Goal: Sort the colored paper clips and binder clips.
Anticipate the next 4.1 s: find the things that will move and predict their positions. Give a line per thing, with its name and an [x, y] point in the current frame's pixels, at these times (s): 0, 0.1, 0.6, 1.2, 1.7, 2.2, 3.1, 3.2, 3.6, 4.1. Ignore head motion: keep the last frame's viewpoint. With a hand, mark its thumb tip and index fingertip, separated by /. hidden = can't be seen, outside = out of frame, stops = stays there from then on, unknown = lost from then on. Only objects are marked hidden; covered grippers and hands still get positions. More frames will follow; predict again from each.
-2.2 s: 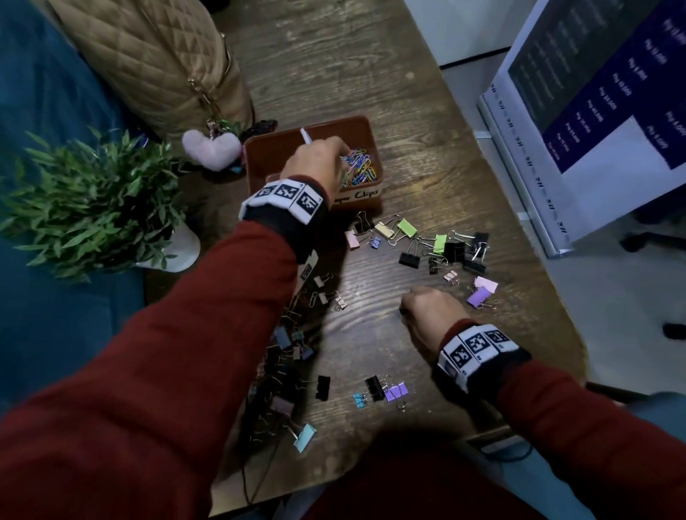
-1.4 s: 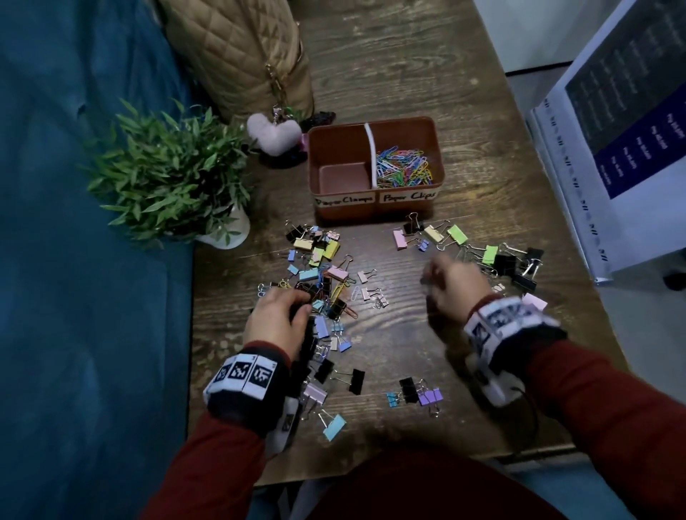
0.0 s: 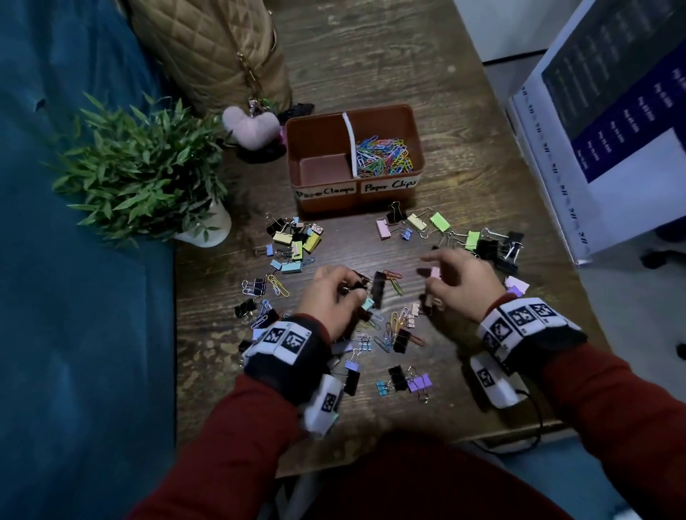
pink binder clip: [435, 274] [449, 275] [466, 283] stops
bunch of colored paper clips: hidden [392, 286] [392, 286] [392, 286] [392, 286] [391, 290] [390, 296] [389, 296] [409, 286] [437, 173]
left hand: [364, 291]/[361, 287] [348, 280]/[348, 282] [284, 272]/[282, 270] [341, 291]/[347, 277] [346, 289]/[348, 290] [365, 307]/[363, 295] [362, 303]/[366, 288] [360, 303]/[363, 292] [367, 274]/[368, 275] [379, 126]/[379, 130]
right hand: [427, 279]/[420, 257] [441, 279]/[435, 263] [408, 295]/[381, 267] [406, 366]/[406, 334] [451, 326]/[441, 299] [380, 330]/[376, 283] [400, 299]/[395, 288] [405, 298]/[394, 289] [415, 291]/[408, 288] [421, 171]/[425, 159]

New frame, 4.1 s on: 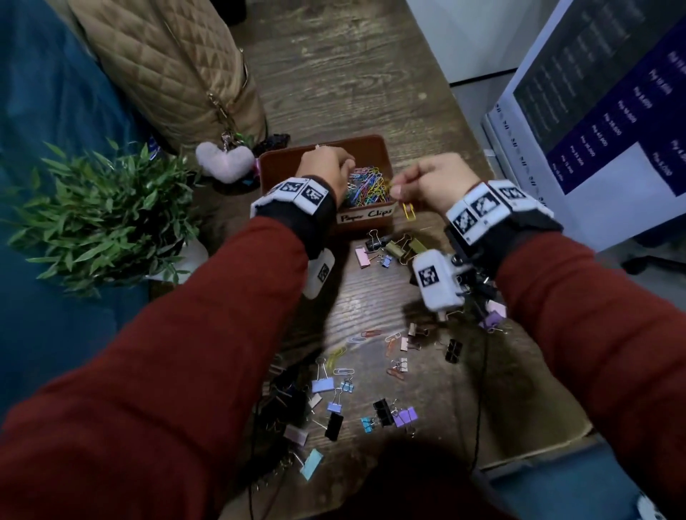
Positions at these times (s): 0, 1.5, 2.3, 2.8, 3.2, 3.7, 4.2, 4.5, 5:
yellow paper clips: [337, 356] [337, 356] [337, 356] [337, 356] [337, 356] [345, 347] [353, 338] [362, 335] [370, 334]
left hand: [351, 159]/[352, 162] [327, 368]/[324, 370] [317, 349]/[310, 337] [350, 389]/[344, 378] [369, 397]/[370, 384] [329, 395]/[335, 388] [346, 371]/[336, 356] [363, 352]/[357, 323] [365, 332]/[361, 324]
right hand: [394, 203]/[396, 191] [444, 373]/[438, 372] [409, 365]/[403, 328] [398, 348]/[394, 338] [367, 333]/[360, 327] [363, 373]/[351, 354] [364, 340]/[352, 329] [391, 339]/[381, 311] [380, 334]/[376, 325]

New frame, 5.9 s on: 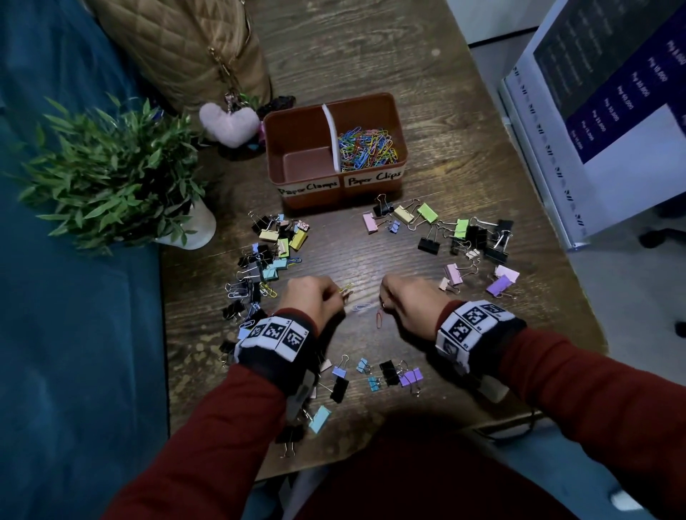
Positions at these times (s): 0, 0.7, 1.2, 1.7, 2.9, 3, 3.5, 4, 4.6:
lilac binder clip: hidden hidden hidden hidden [303, 392] [303, 392] [298, 391] [311, 349] [315, 310]
yellow paper clips: [344, 292] [339, 298] [340, 306] [335, 299] hidden hidden hidden hidden hidden
red paper clip: [378, 318] [362, 315] [364, 319] [366, 324] [361, 328] [362, 328] [364, 328] [366, 329] hidden
left hand: [339, 294]/[338, 293] [335, 304]/[333, 304] [334, 309]/[334, 310] [332, 301]/[331, 304] [295, 293]/[290, 298] [283, 323]/[277, 331] [316, 386]/[284, 397] [319, 346]/[303, 342] [312, 411]/[282, 390]
right hand: [399, 302]/[389, 303] [371, 316]/[362, 310] [372, 313]/[366, 303] [391, 304]/[376, 306] [363, 320]/[358, 316] [366, 321]/[359, 320] [324, 370]/[290, 372] [386, 323]/[364, 312] [365, 327]/[360, 324]

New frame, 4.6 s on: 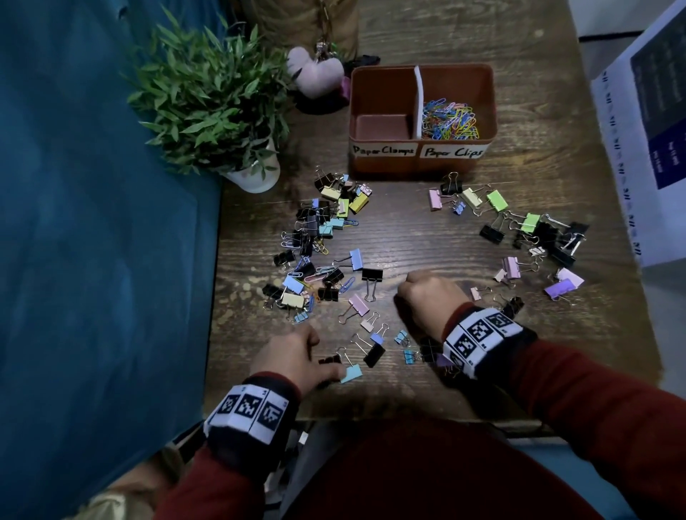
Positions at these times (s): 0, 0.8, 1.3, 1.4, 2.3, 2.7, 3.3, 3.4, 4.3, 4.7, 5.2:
light teal binder clip: [350, 373] [389, 326] stops
black binder clip: [372, 274] [372, 274] [372, 274] [372, 274] [372, 274] [372, 274] [410, 261] hidden hidden hidden hidden
left hand: [346, 368]/[319, 342] [356, 304]/[350, 284] [315, 351]/[295, 344] [318, 373]/[296, 355] [340, 298]/[343, 298] [355, 272]/[349, 271] [384, 297]/[388, 286] [373, 288]/[376, 280] [314, 267]/[311, 252] [308, 238]/[305, 232] [342, 238]/[345, 227]
right hand: [412, 300]/[405, 297] [419, 278]/[409, 270] [409, 278]/[403, 272] [416, 275]/[408, 270] [409, 284]/[410, 267] [417, 282]/[410, 265] [414, 266]/[396, 232] [403, 272]/[379, 235] [361, 274]/[338, 247] [352, 274]/[322, 247] [381, 250]/[351, 224]

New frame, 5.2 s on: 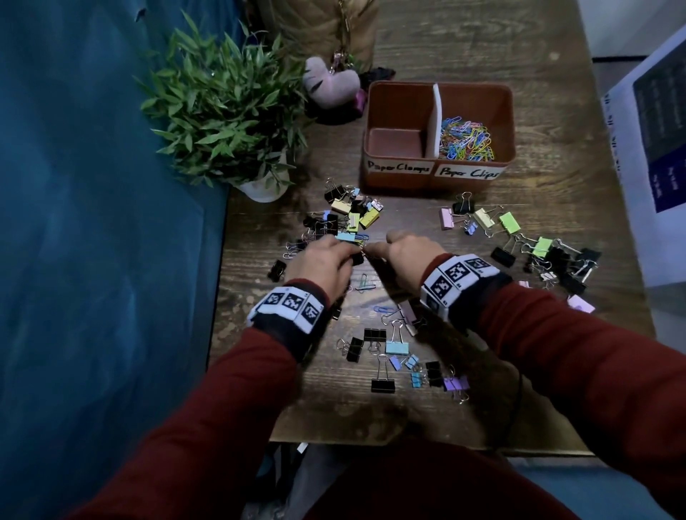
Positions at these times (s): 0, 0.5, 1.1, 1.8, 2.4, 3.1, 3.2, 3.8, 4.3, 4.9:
bunch of mixed paper clips: [363, 284] [363, 284] [349, 287] [333, 291] [356, 283] [345, 286] [343, 285] [345, 279] [477, 128] hidden
left hand: [352, 255]/[355, 244] [341, 254]/[340, 253] [331, 266]/[329, 261] [325, 284]/[322, 269] [338, 293]/[331, 280] [345, 299]/[340, 276] [345, 297]/[343, 273] [338, 285]/[344, 283] [341, 295]/[336, 279] [316, 310]/[304, 285]
right hand: [392, 269]/[361, 241] [386, 246]/[358, 228] [368, 263]/[356, 238] [337, 299]/[328, 263] [370, 291]/[362, 258] [359, 290]/[343, 266] [356, 290]/[342, 273] [351, 284]/[349, 276] [464, 146]/[466, 137] [390, 292]/[384, 284]

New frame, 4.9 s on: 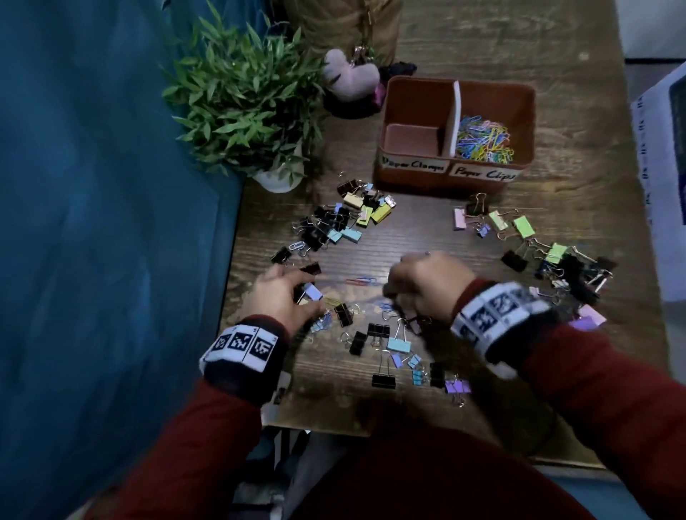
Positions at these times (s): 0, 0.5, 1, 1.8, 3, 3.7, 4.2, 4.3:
blue binder clip: [312, 292] [312, 286] [292, 275] stops
pale yellow binder clip: hidden [307, 298] [291, 293] [265, 283] stops
red and blue paper clips: [361, 281] [361, 281] [361, 281] [361, 281] [367, 277] [373, 274] [377, 272] [378, 271]
left hand: [323, 302]/[313, 276] [316, 304]/[316, 272] [293, 295]/[288, 270] [323, 307]/[318, 294] [334, 319]/[330, 313] [320, 302]/[319, 299] [339, 304]/[340, 292] [349, 304]/[349, 290]
right hand: [397, 289]/[392, 280] [419, 301]/[411, 289] [365, 288]/[353, 270] [423, 306]/[417, 282] [392, 295]/[363, 272] [351, 294]/[347, 288] [365, 288]/[359, 277] [383, 272]/[375, 267]

